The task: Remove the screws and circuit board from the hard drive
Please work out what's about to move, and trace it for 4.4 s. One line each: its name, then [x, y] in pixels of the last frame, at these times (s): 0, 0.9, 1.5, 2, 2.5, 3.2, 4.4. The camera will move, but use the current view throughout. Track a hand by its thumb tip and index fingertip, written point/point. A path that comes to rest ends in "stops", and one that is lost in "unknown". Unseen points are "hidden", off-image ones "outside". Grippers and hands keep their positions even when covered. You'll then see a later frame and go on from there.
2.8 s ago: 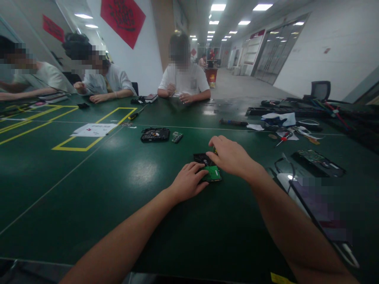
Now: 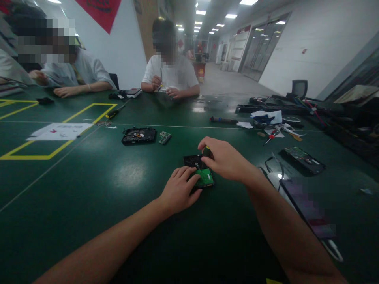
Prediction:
right hand: [206, 157]/[200, 151] [200, 152]/[202, 149] [203, 152]/[200, 142] [202, 151]/[199, 147] [203, 151]/[207, 148] [208, 158]/[203, 149] [207, 158]/[204, 155]

